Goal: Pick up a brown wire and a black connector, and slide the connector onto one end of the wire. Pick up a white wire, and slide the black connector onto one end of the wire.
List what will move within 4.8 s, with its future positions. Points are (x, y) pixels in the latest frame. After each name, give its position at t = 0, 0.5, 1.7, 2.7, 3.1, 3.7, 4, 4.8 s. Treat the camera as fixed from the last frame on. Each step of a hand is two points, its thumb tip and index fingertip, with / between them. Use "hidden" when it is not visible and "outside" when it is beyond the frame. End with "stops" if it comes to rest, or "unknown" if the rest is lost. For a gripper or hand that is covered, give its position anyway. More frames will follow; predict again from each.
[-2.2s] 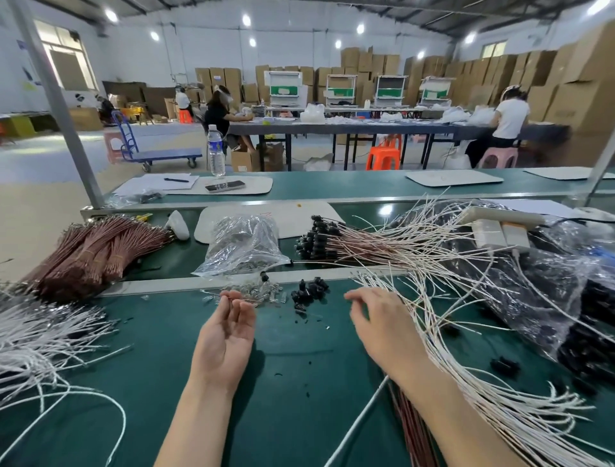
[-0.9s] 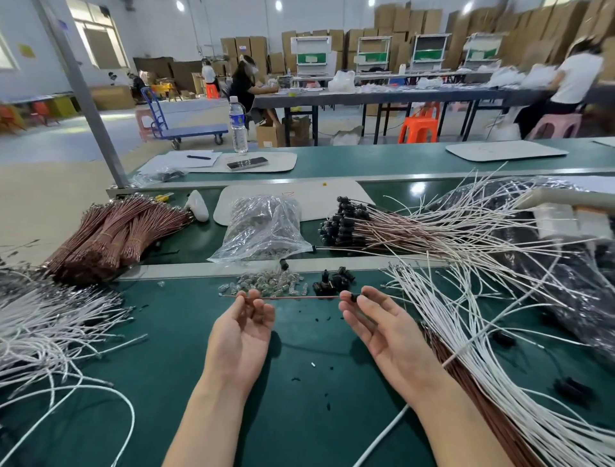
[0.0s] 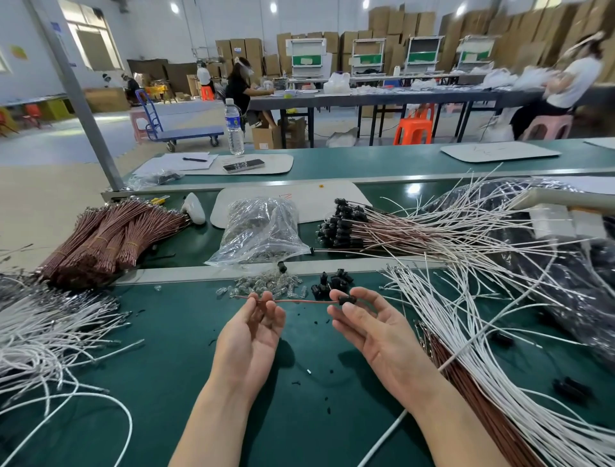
brown wire: (298, 301) (297, 294) (336, 298) hidden hidden hidden (417, 285) (425, 295)
black connector: (347, 300) (354, 295) (352, 295) (496, 275) (480, 271) (411, 280) (375, 292) (391, 288)
white wire: hidden hidden hidden hidden (421, 269) (311, 288) (293, 294) (273, 293)
left hand: (256, 296)/(266, 297) (259, 289)/(268, 289) (304, 296)/(310, 297) (401, 271)/(395, 291) (402, 241)/(407, 252) (227, 269)/(222, 271) (326, 293)/(335, 290) (266, 292)/(276, 288)
right hand: (346, 310)/(347, 292) (353, 302)/(355, 285) (351, 301)/(351, 283) (493, 275)/(501, 265) (471, 276)/(477, 259) (407, 287)/(402, 266) (373, 297)/(367, 275) (392, 293)/(387, 281)

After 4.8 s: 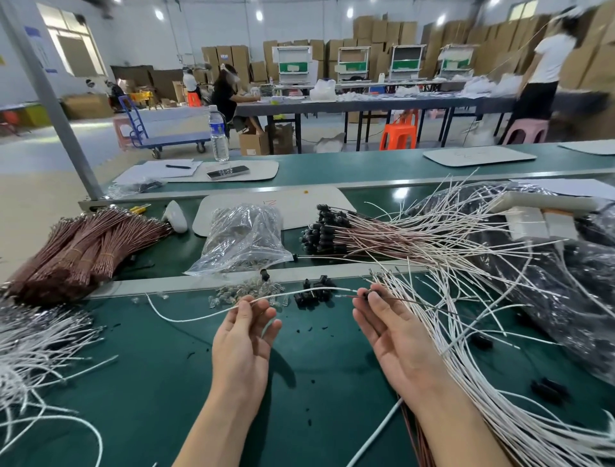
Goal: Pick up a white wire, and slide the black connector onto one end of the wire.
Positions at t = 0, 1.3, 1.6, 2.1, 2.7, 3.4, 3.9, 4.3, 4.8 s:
brown wire: (404, 300) hidden hidden (395, 292) (388, 298) (366, 307) (372, 315) (341, 306) (327, 296)
black connector: (370, 295) (377, 290) (374, 292) (370, 295) (356, 301) (326, 311) (322, 314) (303, 303) (266, 295)
white wire: (252, 302) (231, 304) (230, 305) (228, 304) (225, 313) (260, 321) (271, 317) (274, 307) (327, 288)
left hand: (245, 302)/(255, 297) (248, 306)/(265, 307) (250, 306)/(266, 307) (257, 302)/(270, 298) (263, 300)/(267, 295) (313, 312)/(320, 310) (312, 310)/(316, 309) (292, 305)/(294, 301) (256, 297)/(257, 297)
right hand: (371, 299)/(367, 287) (379, 292)/(372, 277) (374, 293)/(369, 276) (366, 298)/(363, 282) (353, 308)/(347, 289) (337, 311)/(322, 300) (333, 310)/(326, 311) (354, 300)/(344, 299) (423, 281)/(417, 280)

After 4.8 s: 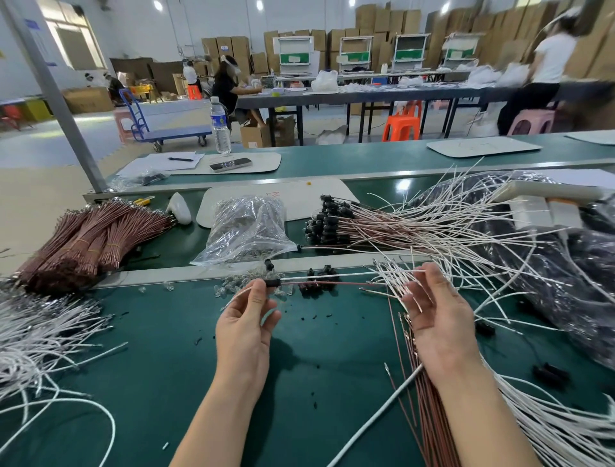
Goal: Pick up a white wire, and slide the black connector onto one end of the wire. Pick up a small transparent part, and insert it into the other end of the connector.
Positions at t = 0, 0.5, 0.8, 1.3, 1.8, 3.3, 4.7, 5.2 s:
brown wire: (332, 283) (298, 275) (371, 301) (398, 296) (396, 289) stops
black connector: (271, 283) (262, 280) (335, 300) (359, 297) stops
white wire: (332, 275) (322, 275) (386, 301) (412, 295) (405, 297) (400, 296) stops
left hand: (261, 285)/(263, 285) (255, 283)/(257, 284) (323, 303)/(327, 304) (329, 305)/(333, 303) (322, 304)/(329, 311) (288, 290)/(276, 276) (327, 311)/(326, 308) (326, 311)/(326, 309)
right hand: (427, 268)/(421, 268) (371, 277)/(345, 282) (332, 301)/(327, 289) (338, 301)/(342, 291) (337, 304)/(339, 290) (341, 306)/(344, 287) stops

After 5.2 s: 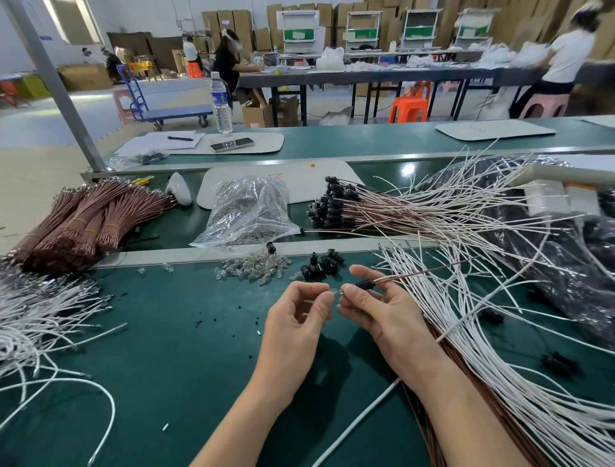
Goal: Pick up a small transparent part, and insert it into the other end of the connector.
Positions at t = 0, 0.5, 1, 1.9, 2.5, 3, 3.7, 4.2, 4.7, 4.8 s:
brown wire: (404, 275) (403, 274) (400, 274) (399, 277) (397, 276) (383, 277) (380, 273) (380, 278) (389, 287) (390, 287)
black connector: (364, 285) (364, 287) (362, 288) (358, 287) (359, 289) (350, 289) (338, 290) (332, 293) (329, 288) (329, 288)
white wire: (406, 278) (405, 277) (402, 277) (401, 281) (398, 281) (388, 272) (383, 268) (387, 276) (394, 284) (395, 283)
small transparent part: (333, 292) (336, 296) (335, 295) (332, 298) (331, 305) (327, 305) (323, 302) (321, 297) hidden hidden
left hand: (329, 295)/(329, 293) (332, 301)/(332, 296) (333, 301)/(336, 293) (334, 307)/(330, 302) (338, 311)/(332, 307) (334, 311)/(326, 308) (329, 307)/(324, 306) (327, 304)/(325, 292) (324, 291)/(317, 273) (327, 291)/(315, 274)
right hand: (348, 292)/(347, 270) (345, 291)/(346, 273) (343, 295)/(341, 277) (343, 297)/(339, 279) (343, 297)/(337, 276) (347, 283)/(340, 270) (348, 284)/(341, 269) (344, 289)/(336, 276) (341, 283)/(330, 281) (341, 284)/(331, 281)

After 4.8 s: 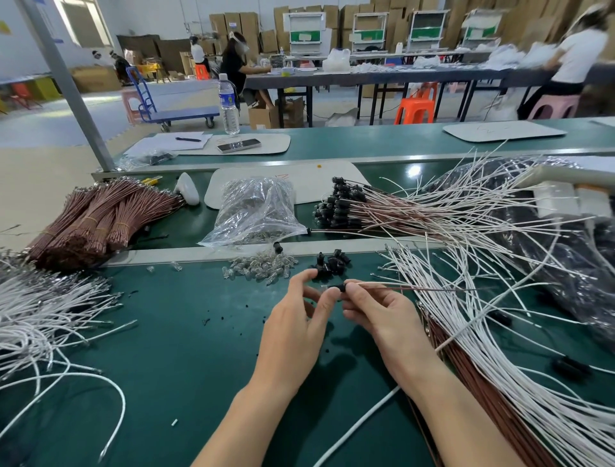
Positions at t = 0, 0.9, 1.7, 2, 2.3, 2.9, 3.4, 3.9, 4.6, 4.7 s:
brown wire: (399, 288) (400, 294) (408, 303) (409, 299) (411, 307) (413, 310) (338, 279) (354, 246) (414, 226) (418, 227)
black connector: (337, 288) (318, 296) (332, 290) (324, 291) (316, 294) (315, 298) (265, 274) (277, 253) hidden hidden
white wire: (404, 284) (400, 292) (408, 295) (411, 296) (413, 301) (414, 302) (349, 280) (365, 242) (424, 231) (431, 234)
left hand: (335, 290)/(323, 273) (325, 290)/(317, 317) (337, 296)/(338, 292) (339, 295)/(331, 293) (330, 290)/(311, 315) (326, 295)/(315, 311) (266, 272)/(278, 290) (274, 255)/(288, 262) (372, 226)/(369, 225) (397, 257)/(391, 265)
right hand: (350, 284)/(340, 281) (339, 292)/(326, 286) (344, 280)/(327, 285) (343, 287)/(328, 291) (338, 289)/(324, 293) (341, 293)/(323, 294) (362, 282)/(349, 272) (423, 230)/(401, 229) (457, 225)/(446, 225) (467, 222)/(454, 217)

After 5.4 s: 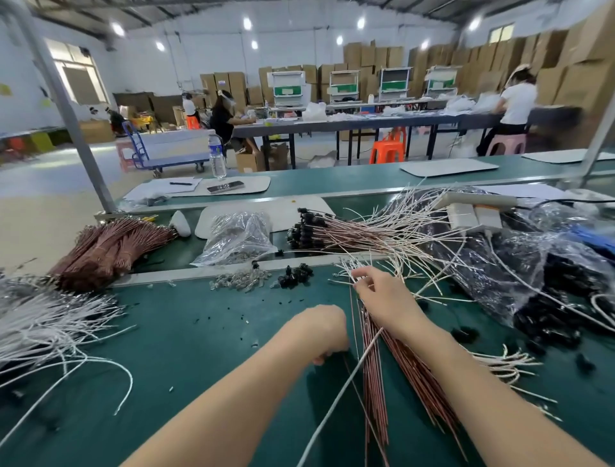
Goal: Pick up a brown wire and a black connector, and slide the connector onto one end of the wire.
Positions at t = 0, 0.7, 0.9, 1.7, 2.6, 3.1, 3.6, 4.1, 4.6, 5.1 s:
brown wire: (363, 404) (269, 285) (266, 286) (222, 280) (254, 282) (268, 283) (291, 281) (313, 277) (330, 274) (383, 254)
black connector: hidden hidden hidden (301, 251) (317, 272) (310, 273) (304, 274) (298, 277) (300, 276) (357, 259)
left hand: (340, 337)/(328, 344) (226, 272)/(237, 273) (244, 275)/(254, 277) (221, 272)/(228, 271) (249, 278)/(250, 274) (256, 279)/(259, 276) (259, 274)/(265, 276) (266, 279)/(274, 279) (268, 281)/(273, 287) (289, 291)/(292, 294)
right hand: (361, 279)/(349, 274) (299, 288)/(288, 287) (282, 283)/(274, 282) (303, 248)/(299, 245) (320, 274)/(312, 266) (312, 278)/(304, 265) (308, 277)/(300, 265) (303, 277)/(295, 266) (304, 277)/(296, 266) (363, 260)/(356, 249)

